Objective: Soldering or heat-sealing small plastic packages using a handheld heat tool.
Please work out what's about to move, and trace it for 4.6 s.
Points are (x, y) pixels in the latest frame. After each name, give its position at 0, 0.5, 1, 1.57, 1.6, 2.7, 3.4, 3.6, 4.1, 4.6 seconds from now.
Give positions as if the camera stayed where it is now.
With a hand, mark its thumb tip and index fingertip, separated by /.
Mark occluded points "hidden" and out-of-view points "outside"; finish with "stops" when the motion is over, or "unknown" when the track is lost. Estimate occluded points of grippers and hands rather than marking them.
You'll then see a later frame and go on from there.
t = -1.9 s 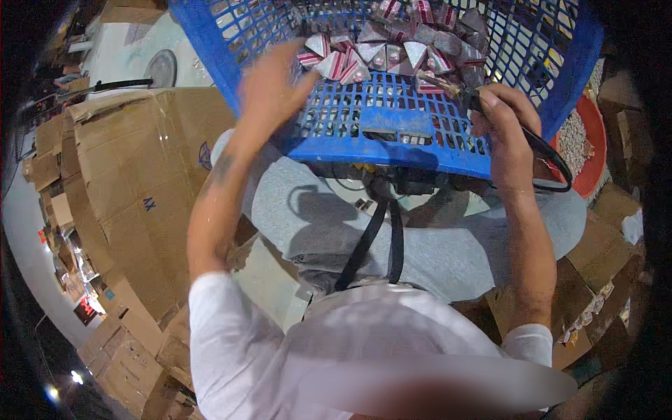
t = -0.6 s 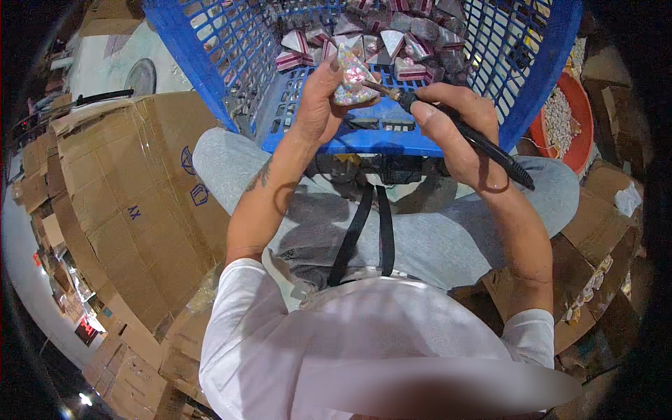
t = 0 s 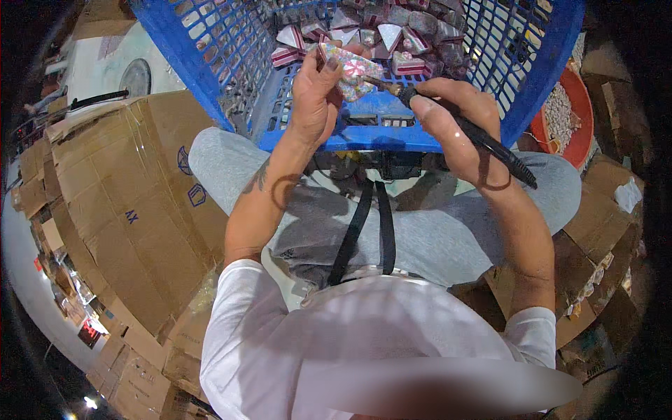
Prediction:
black corded soldering iron: (410, 97) (410, 98) (409, 98) (438, 93) (445, 89) (457, 73) (419, 99) (415, 99) stops
pyramid-shaped plastic candy packet: (351, 72) (353, 74) (355, 75) (312, 81) (276, 93) hidden hidden hidden hidden hidden
pyramid-shaped plastic candy packet: (290, 37) (290, 37) (290, 37) (290, 37) (290, 37) (317, 39) (345, 72) (346, 71) (347, 73) (354, 73)
left hand: (334, 60)/(341, 44) (338, 64)/(338, 45) (343, 66)/(339, 49) (274, 81)/(284, 54) (235, 103)/(240, 67) (305, 35)/(311, 32) (333, 72)/(348, 45) (334, 72)/(345, 45) (338, 75)/(347, 45) (344, 78)/(349, 43)
right hand: (419, 107)/(420, 95) (417, 109)/(420, 94) (415, 109)/(418, 94) (449, 101)/(445, 89) (455, 97)/(451, 85) (469, 79)/(464, 72) (429, 111)/(427, 95) (425, 112)/(424, 92) (424, 112)/(424, 97) (422, 112)/(423, 98)

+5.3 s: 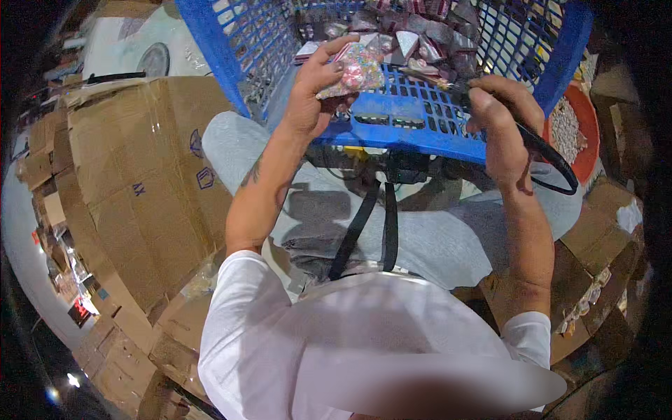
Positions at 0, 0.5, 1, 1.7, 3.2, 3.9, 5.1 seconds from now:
black corded soldering iron: (464, 94) (478, 82) (477, 84) (434, 91) (428, 101) (445, 101) (481, 80)
pyramid-shaped plastic candy packet: (308, 50) (308, 50) (321, 51) (368, 77) (370, 77) (369, 77) hidden
left hand: (334, 75)/(351, 46) (158, 138)/(128, 122) (313, 56)/(313, 48) (354, 64)/(369, 54) (363, 69)/(369, 55) (358, 68)/(375, 56) (364, 68)/(357, 53)
right hand: (476, 100)/(469, 86) (497, 84)/(487, 78) (491, 86)/(484, 81) (444, 98)/(443, 86) (432, 108)/(434, 94) (451, 114)/(450, 101) (494, 79)/(486, 77)

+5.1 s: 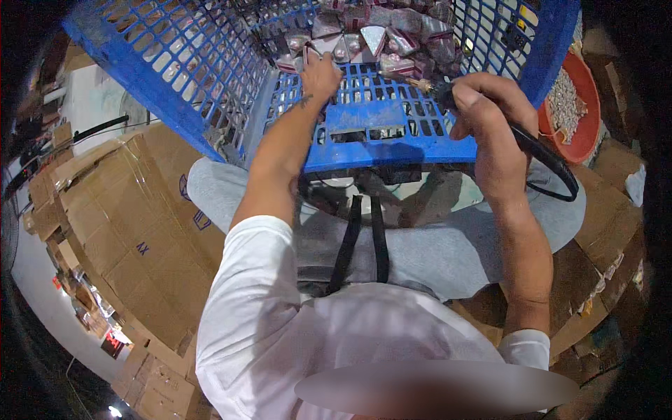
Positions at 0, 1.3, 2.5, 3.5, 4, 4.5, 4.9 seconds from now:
black corded soldering iron: (446, 93) (395, 117) (385, 126) (403, 126) (492, 82) (514, 65) (502, 69)
pyramid-shaped plastic candy packet: (318, 57) (341, 99) (343, 101) (345, 105) (93, 314) hidden hidden
pyramid-shaped plastic candy packet: (373, 39) (373, 39) (373, 39) (373, 39) (373, 39) (375, 35) (349, 65)
left hand: (336, 72)/(326, 58) (355, 113)/(343, 69) (343, 114)/(348, 74) (341, 117)/(351, 79) (96, 291)/(78, 300) (383, 46)/(365, 26) (344, 61)/(347, 51)
right hand: (463, 93)/(454, 86) (406, 125)/(408, 106) (390, 139)/(394, 120) (409, 135)/(411, 118) (514, 84)/(497, 66) (536, 72)/(518, 57) (530, 73)/(511, 57)

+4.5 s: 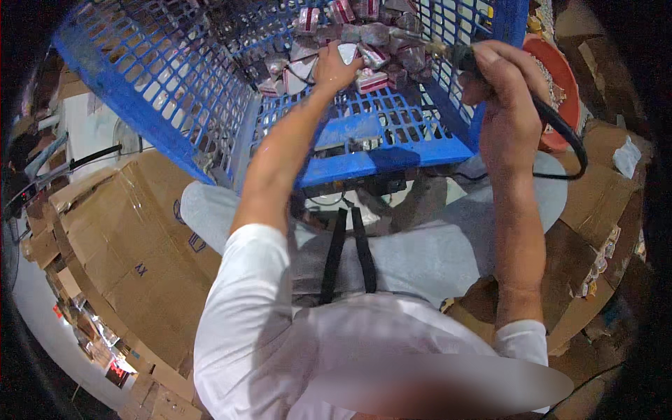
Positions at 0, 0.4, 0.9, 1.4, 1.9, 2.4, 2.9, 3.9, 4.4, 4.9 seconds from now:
black corded soldering iron: (464, 58) (453, 64) (363, 128) (358, 128) (355, 130) (355, 130) (355, 135) (427, 82) (430, 83) (388, 87)
pyramid-shaped plastic candy packet: (348, 52) (325, 84) (296, 110) (305, 112) (304, 115) (305, 115) (309, 117) hidden hidden hidden
pyramid-shaped plastic candy packet: hidden hidden hidden hidden hidden hidden hidden hidden (274, 68) (297, 87)
left hand: (356, 62)/(338, 44) (320, 80)/(323, 70) (284, 111)/(301, 96) (293, 112)/(307, 90) (294, 113)/(304, 91) (297, 114)/(304, 92) (300, 116)/(309, 91) (108, 258)/(86, 267) (294, 63)/(273, 60) (289, 79)/(289, 77)
right hand: (485, 58)/(469, 50) (479, 61)/(462, 51) (371, 135)/(372, 116) (366, 139)/(368, 119) (365, 139)/(367, 120) (364, 136)/(365, 121) (364, 142)/(367, 127) (447, 78)/(432, 69) (448, 79)/(440, 75) (398, 89)/(394, 87)

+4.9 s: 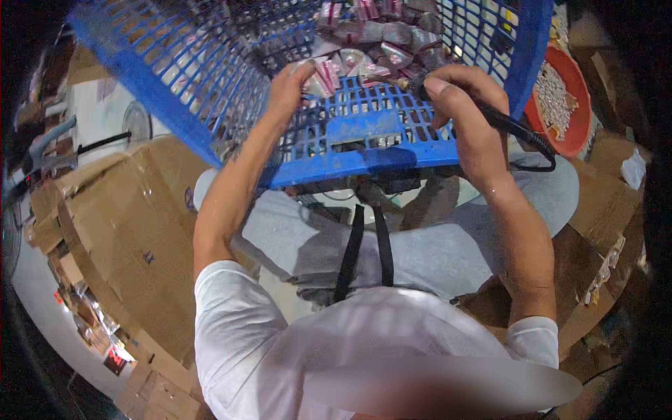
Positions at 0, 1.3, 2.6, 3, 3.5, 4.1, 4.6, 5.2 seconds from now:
black corded soldering iron: (422, 85) (378, 128) (392, 129) (408, 116) (480, 69) (463, 75) (395, 115) (386, 139)
pyramid-shaped plastic candy packet: (318, 80) (341, 102) (345, 108) (320, 118) hidden hidden hidden hidden
pyramid-shaped plastic candy packet: hidden (318, 79) (318, 79) (318, 79) (318, 79) (326, 73) (314, 113) (321, 124)
left hand: (311, 71)/(310, 69) (319, 96)/(322, 102) (324, 98)/(325, 102) (282, 117)/(290, 114) (216, 149)/(188, 134) (322, 67)/(319, 63) (285, 89)/(318, 72) (288, 93)/(316, 77)
right hand: (434, 88)/(427, 85) (385, 138)/(387, 120) (396, 137)/(396, 120) (420, 125)/(418, 108) (513, 71)/(494, 55) (487, 74)/(472, 65) (408, 121)/(406, 106) (398, 149)/(396, 129)

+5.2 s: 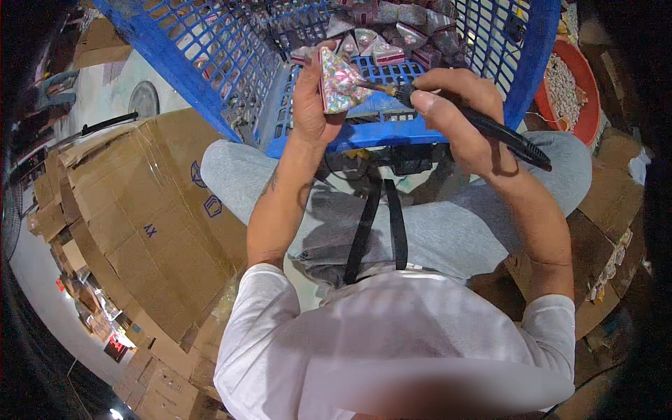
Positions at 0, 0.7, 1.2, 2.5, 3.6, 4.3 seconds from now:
black corded soldering iron: (408, 96) (407, 99) (407, 102) (483, 46) (432, 54) (414, 85)
pyramid-shaped plastic candy packet: (302, 55) (302, 55) (302, 55) (302, 55) (342, 57) (356, 75)
left hand: (305, 58)/(333, 45) (312, 65)/(334, 48) (325, 71)/(340, 53) (247, 104)/(221, 83) (350, 81)/(335, 45) (360, 89)/(354, 50)
right hand: (421, 104)/(417, 87) (419, 108)/(415, 90) (417, 110)/(417, 97) (505, 44)/(487, 34) (448, 54)/(440, 52) (425, 91)/(423, 76)

